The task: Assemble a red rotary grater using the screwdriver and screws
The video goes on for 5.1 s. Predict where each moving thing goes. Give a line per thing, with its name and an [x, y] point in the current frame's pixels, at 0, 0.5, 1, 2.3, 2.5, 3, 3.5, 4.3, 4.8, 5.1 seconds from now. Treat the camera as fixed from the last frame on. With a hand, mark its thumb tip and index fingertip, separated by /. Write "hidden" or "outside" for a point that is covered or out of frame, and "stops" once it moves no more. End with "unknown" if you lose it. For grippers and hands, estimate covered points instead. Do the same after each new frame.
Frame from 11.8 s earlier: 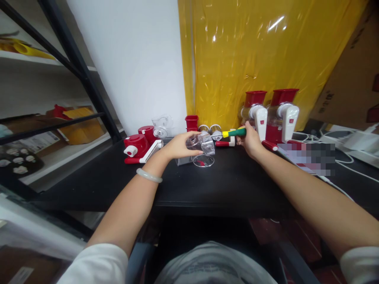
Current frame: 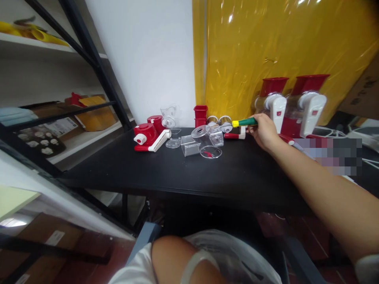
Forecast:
right hand: [253, 114]/[254, 118] [253, 115]/[254, 118] [253, 115]/[254, 118] [253, 113]/[254, 118] [253, 115]/[254, 119] [253, 115]/[254, 119] [252, 115]/[253, 118] [253, 113]/[252, 119] [254, 117]/[253, 117] [258, 109]/[254, 118]

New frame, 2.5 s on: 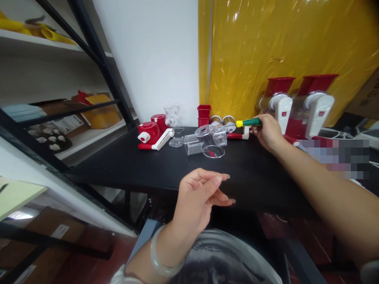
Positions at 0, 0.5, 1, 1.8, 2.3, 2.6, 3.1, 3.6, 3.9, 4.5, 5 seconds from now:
left hand: [223, 177]/[218, 181] [223, 173]/[219, 177] [210, 115]/[210, 115] [209, 121]/[209, 122] [209, 120]/[205, 122] [208, 121]/[202, 121] [207, 119]/[204, 116] [206, 119]/[205, 116] [206, 118]/[205, 116] [205, 114]/[205, 117] [203, 111]/[206, 117]
right hand: [257, 115]/[258, 119] [257, 115]/[257, 119] [256, 115]/[257, 118] [257, 113]/[256, 119] [257, 117]/[257, 117] [262, 109]/[258, 118] [257, 111]/[257, 118] [258, 118]/[256, 117] [259, 117]/[256, 116] [258, 112]/[256, 118] [262, 110]/[256, 118]

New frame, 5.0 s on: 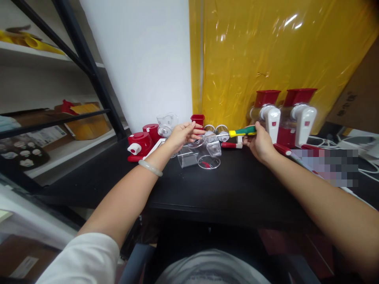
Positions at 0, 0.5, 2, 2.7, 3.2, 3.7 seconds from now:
left hand: [197, 122]/[201, 128] [198, 127]/[202, 125] [201, 135]/[204, 125] [201, 134]/[202, 117] [201, 133]/[201, 118] [201, 133]/[199, 126]
right hand: [255, 120]/[249, 128] [251, 124]/[249, 128] [256, 120]/[249, 128] [251, 127]/[249, 127] stops

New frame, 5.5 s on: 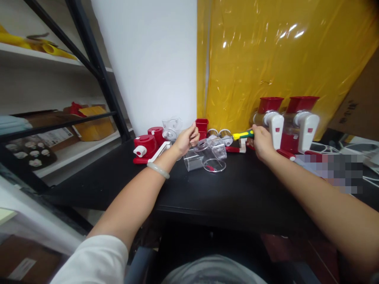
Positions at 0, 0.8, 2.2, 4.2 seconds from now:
left hand: [195, 118]/[192, 138] [199, 120]/[193, 139] [220, 141]/[216, 137] [205, 123]/[199, 133]

